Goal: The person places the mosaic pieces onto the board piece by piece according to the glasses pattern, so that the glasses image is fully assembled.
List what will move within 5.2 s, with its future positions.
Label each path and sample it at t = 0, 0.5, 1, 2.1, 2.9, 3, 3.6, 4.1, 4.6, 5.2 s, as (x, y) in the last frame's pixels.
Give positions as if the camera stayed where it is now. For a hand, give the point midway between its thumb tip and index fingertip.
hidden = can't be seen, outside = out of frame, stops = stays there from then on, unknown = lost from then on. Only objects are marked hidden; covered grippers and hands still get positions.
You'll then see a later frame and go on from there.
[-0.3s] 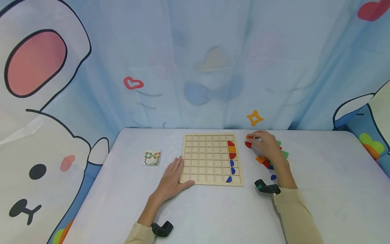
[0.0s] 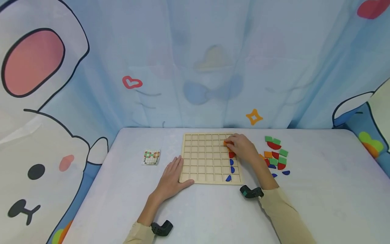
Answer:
red quarter-circle tile: (248, 143) (248, 143) (248, 143) (248, 143) (248, 144) (248, 144) (246, 145) (235, 138) (217, 142) (216, 143)
right hand: (236, 142) (232, 142) (231, 144) (253, 139) (255, 144) (255, 144) (255, 144) (245, 139) (228, 143) (226, 144)

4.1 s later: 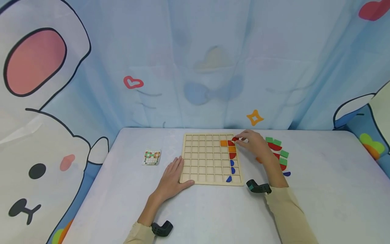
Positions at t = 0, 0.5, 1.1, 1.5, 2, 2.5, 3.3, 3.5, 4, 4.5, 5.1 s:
red quarter-circle tile: (235, 139) (218, 142) stops
orange square tile: (268, 155) (268, 155) (268, 155) (268, 155) (268, 155) (268, 155) (268, 155) (268, 155) (268, 156) (268, 155) (238, 151)
right hand: (246, 140) (228, 143) (226, 145) (227, 144) (246, 145) (276, 156) (280, 159) (279, 160) (278, 160) (278, 160) (248, 153)

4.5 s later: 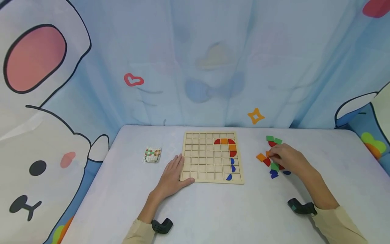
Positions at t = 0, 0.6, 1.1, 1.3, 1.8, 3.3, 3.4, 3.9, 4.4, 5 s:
orange square tile: (269, 154) (238, 149) (218, 148) stops
red quarter-circle tile: (267, 162) (267, 162) (267, 162) (267, 162) (267, 162) (267, 162) (267, 162) (267, 162) (269, 162) (249, 153)
right hand: (278, 159) (248, 151) (229, 150) (228, 150) (228, 151) (273, 154) (273, 155) (274, 162) (275, 162) (257, 153)

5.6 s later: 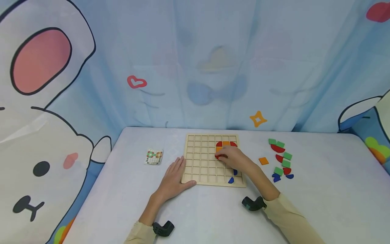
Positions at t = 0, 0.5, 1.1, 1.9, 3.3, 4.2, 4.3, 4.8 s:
right hand: (227, 157) (227, 157) (229, 158) (229, 158) (263, 154) (271, 163) (270, 163) (266, 160)

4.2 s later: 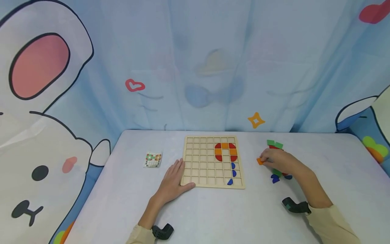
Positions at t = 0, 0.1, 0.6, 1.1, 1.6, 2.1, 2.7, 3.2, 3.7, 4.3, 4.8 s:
orange square tile: (260, 161) (259, 160) (257, 159) (227, 158) stops
green square tile: (278, 145) (278, 145) (278, 145) (278, 145) (278, 145) (278, 145) (278, 145) (278, 145) (282, 145) (288, 147) (240, 145)
right hand: (270, 164) (269, 164) (265, 161) (238, 159) (235, 159) (236, 158) (266, 148) (285, 145) (291, 150) (296, 149) (248, 146)

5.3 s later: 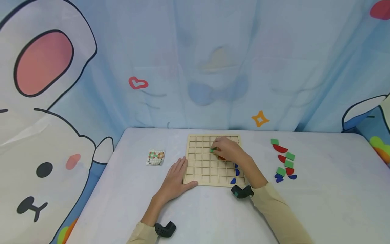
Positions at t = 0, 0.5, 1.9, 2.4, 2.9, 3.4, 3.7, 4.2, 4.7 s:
red quarter-circle tile: (283, 150) (283, 150) (283, 150) (283, 150) (283, 151) (285, 151) (285, 151) (264, 143) (206, 156)
right hand: (222, 151) (223, 151) (295, 151) (291, 155) (291, 156) (293, 156) (292, 156) (270, 146) (215, 159)

